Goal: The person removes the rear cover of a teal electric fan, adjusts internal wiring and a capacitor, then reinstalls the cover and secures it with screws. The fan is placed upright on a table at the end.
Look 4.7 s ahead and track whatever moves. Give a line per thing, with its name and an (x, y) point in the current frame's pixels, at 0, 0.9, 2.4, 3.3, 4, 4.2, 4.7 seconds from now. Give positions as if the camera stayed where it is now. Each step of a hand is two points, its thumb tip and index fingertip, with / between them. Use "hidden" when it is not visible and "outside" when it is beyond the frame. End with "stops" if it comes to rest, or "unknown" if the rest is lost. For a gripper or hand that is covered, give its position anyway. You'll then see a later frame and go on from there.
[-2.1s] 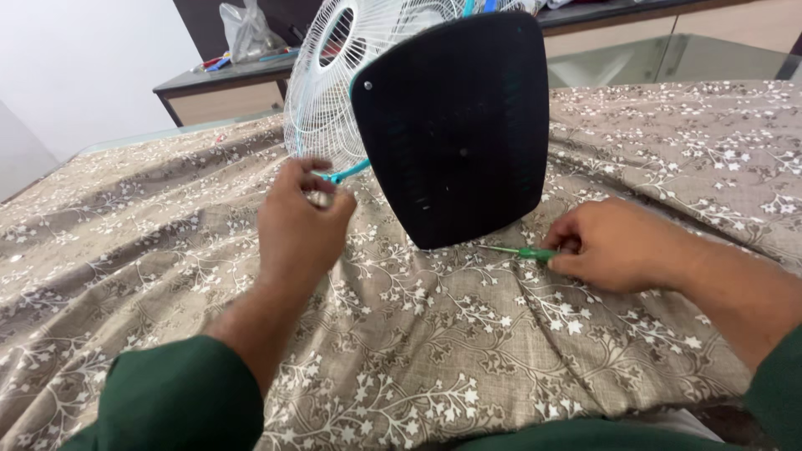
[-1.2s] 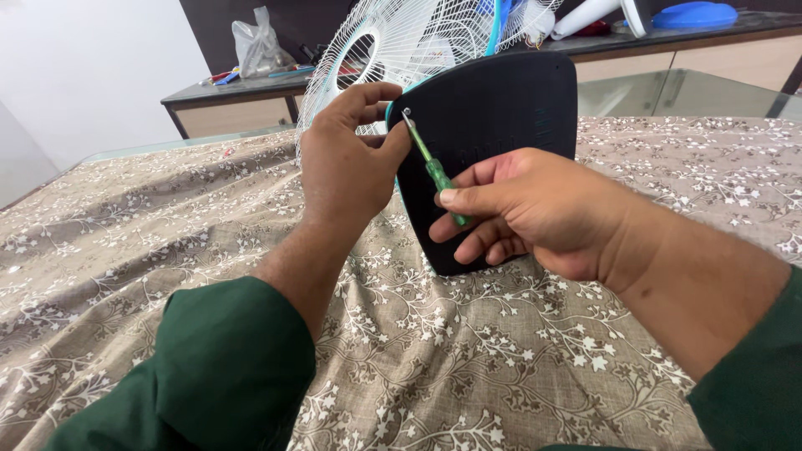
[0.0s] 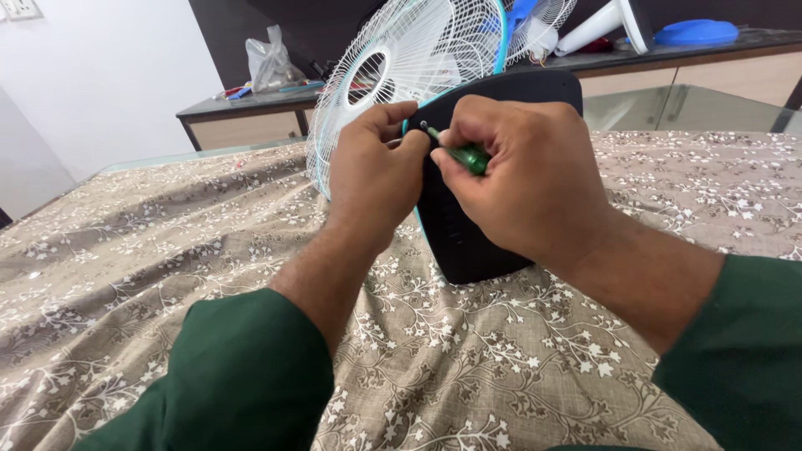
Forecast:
green-handled screwdriver: (459, 152) (441, 150) hidden (620, 126) (599, 195) (600, 194) (602, 183)
left hand: (423, 127)/(416, 102) (419, 122)/(421, 142) (406, 125)/(417, 133) (428, 141)/(415, 121) (421, 120)/(415, 120) (428, 114)/(420, 116) (425, 112)/(421, 89)
right hand: (436, 156)/(463, 150) (415, 161)/(465, 126) (414, 156)/(388, 137) (568, 120)/(603, 116) (545, 174)/(578, 171) (547, 172)/(574, 167) (556, 165)/(579, 166)

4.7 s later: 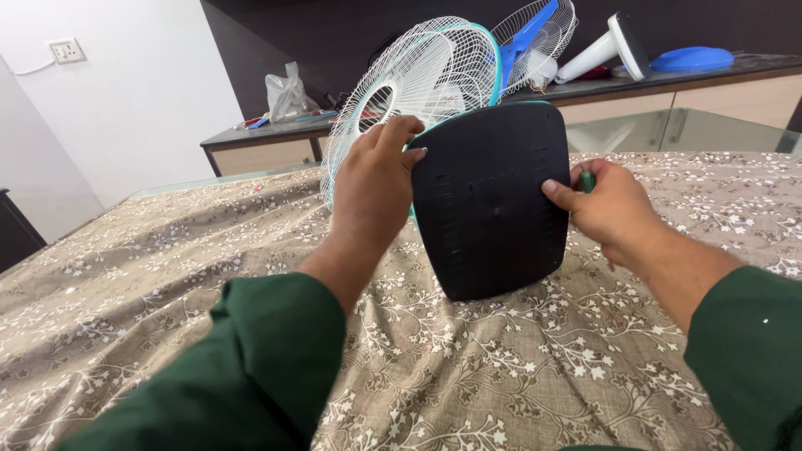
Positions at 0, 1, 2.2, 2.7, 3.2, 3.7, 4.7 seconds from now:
green-handled screwdriver: (591, 204) (598, 194) (589, 176) (591, 176) (587, 194) (586, 196) (582, 179)
left hand: (423, 144)/(419, 125) (427, 151)/(414, 148) (412, 156)/(421, 148) (418, 159)/(411, 153) (407, 150)/(392, 151) (379, 157)/(386, 182) (391, 128)/(415, 141)
right hand: (548, 189)/(570, 190) (553, 179)/(574, 178) (546, 175)/(567, 173) (548, 172)/(568, 172) (545, 177)/(560, 178) (545, 177)/(559, 179) (546, 162)/(544, 165)

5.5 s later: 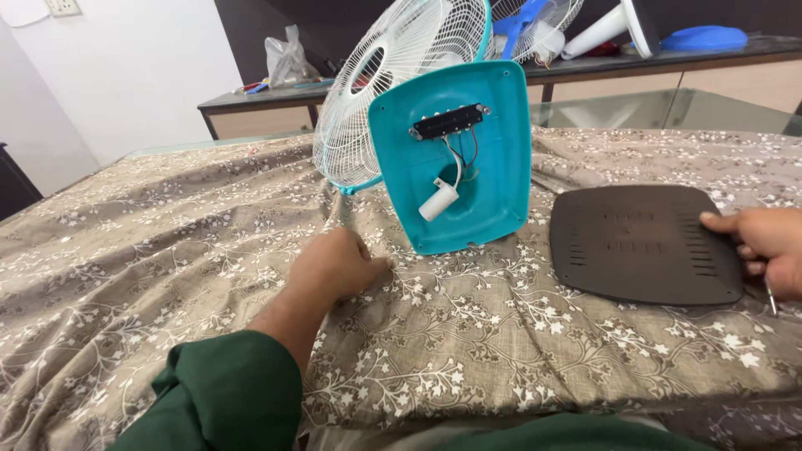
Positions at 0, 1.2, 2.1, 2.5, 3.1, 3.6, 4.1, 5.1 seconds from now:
green-handled screwdriver: (759, 266) (513, 184) (516, 190) (483, 220) (479, 216) (487, 202) (490, 200) (485, 211)
white cylindrical capacitor: (439, 202) (470, 190) (458, 202) (459, 201) stops
left hand: (385, 268)/(360, 270) (489, 197)/(467, 188) (464, 203)/(453, 174) (469, 203)/(457, 171) (470, 205)/(458, 173) (470, 200)/(458, 171) (472, 202)/(461, 175) (475, 203)/(455, 177)
right hand: (705, 221)/(715, 241) (478, 190)/(493, 186) (538, 188)/(530, 197) (494, 226)/(481, 231) (488, 221)/(480, 230) (486, 194)/(493, 210) (485, 208)/(497, 198) (494, 204)/(487, 225)

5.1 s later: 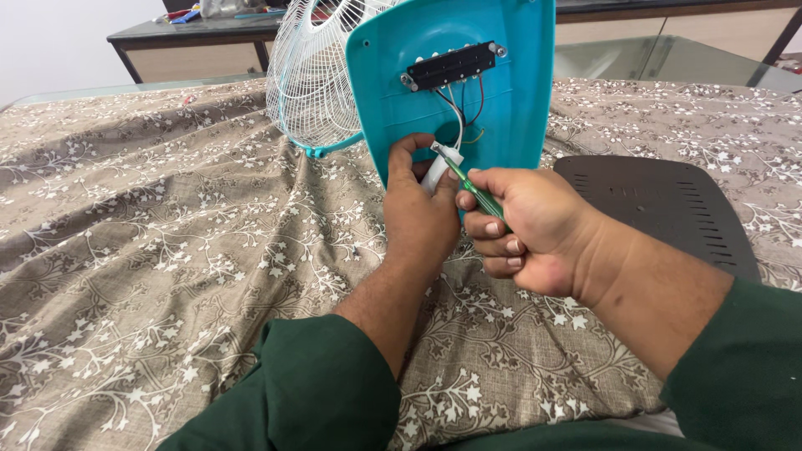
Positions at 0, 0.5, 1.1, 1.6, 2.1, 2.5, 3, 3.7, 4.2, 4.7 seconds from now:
green-handled screwdriver: (469, 184) (469, 162) (482, 155) (489, 171) (474, 193) (473, 188) (472, 176) (480, 170) (495, 146) (460, 130)
left hand: (454, 172)/(427, 140) (455, 169)/(430, 139) (455, 170)/(429, 139) (458, 171)/(429, 140) (456, 171)/(431, 136) (454, 172)/(432, 137) (458, 172)/(434, 138) (457, 168)/(430, 138) (456, 168)/(414, 138) (449, 177)/(411, 134)
right hand: (479, 175)/(472, 203) (463, 160)/(458, 180) (469, 156)/(485, 156) (483, 180)/(499, 166) (464, 185)/(467, 195) (457, 179)/(464, 191) (454, 186)/(472, 182) (471, 180)/(485, 173) (473, 157)/(487, 174) (437, 150)/(452, 139)

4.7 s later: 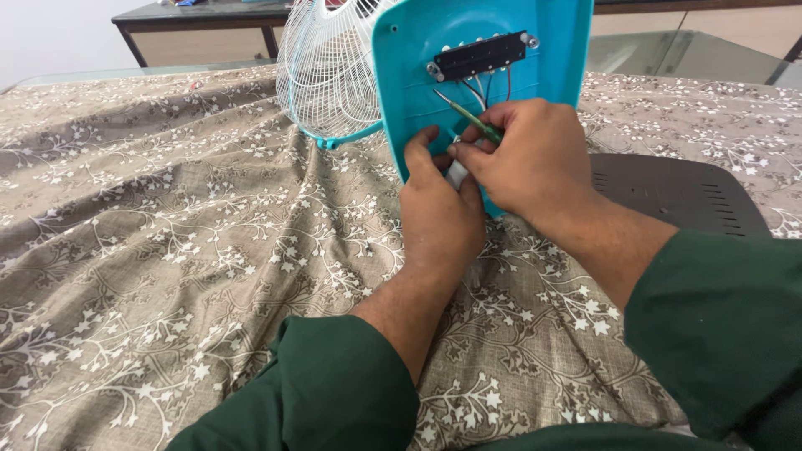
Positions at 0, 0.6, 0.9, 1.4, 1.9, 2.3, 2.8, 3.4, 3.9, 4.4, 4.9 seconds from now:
green-handled screwdriver: (481, 127) (479, 132) (515, 158) (500, 191) (500, 187) (489, 170) (497, 185) (522, 179) (521, 197) (529, 193) (529, 193)
white cylindrical capacitor: (459, 169) (465, 169) (471, 158) (479, 154) (478, 148) (481, 145) (479, 146) (475, 153) (467, 166) (461, 157) (461, 153)
left hand: (467, 175)/(428, 130) (475, 173)/(437, 132) (476, 172)/(440, 129) (459, 167)/(455, 126) (474, 159)/(458, 125) (474, 159)/(461, 130) (470, 160)/(459, 130) (467, 158)/(434, 139) (476, 156)/(437, 140) (458, 145)/(461, 158) (448, 141)/(454, 151)
right hand: (456, 148)/(472, 136) (461, 147)/(475, 137) (502, 133)/(503, 175) (500, 171)/(468, 188) (497, 174)/(476, 190) (480, 165)/(486, 187) (496, 172)/(489, 196) (499, 178)/(506, 191) (502, 198)/(504, 212) (503, 193)/(512, 208) (503, 195)/(508, 205)

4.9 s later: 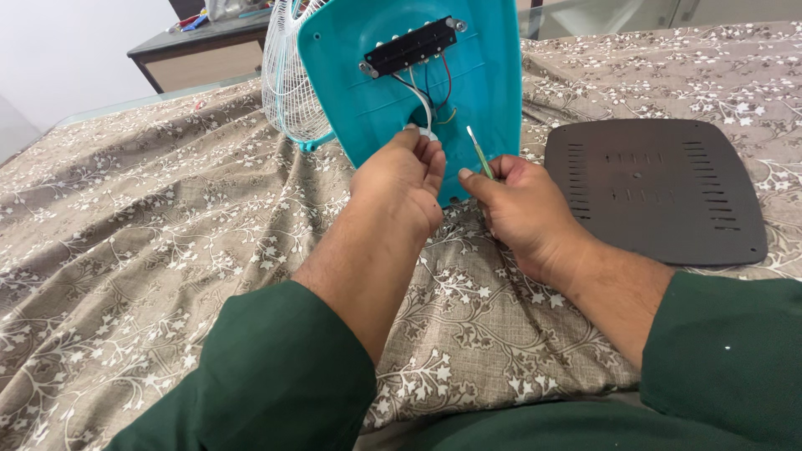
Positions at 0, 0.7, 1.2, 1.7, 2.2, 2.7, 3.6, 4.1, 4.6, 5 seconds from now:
white cylindrical capacitor: (426, 138) (427, 139) (428, 138) (431, 130) (430, 123) (430, 120) (428, 126) stops
left hand: (411, 128)/(420, 136) (413, 128)/(419, 134) (413, 121)/(421, 130) (412, 123)/(413, 133) (402, 125)/(428, 130) (400, 127)/(419, 122) (395, 130)/(416, 138) (414, 125)/(424, 131) (410, 117)/(420, 129) (396, 120)/(418, 133)

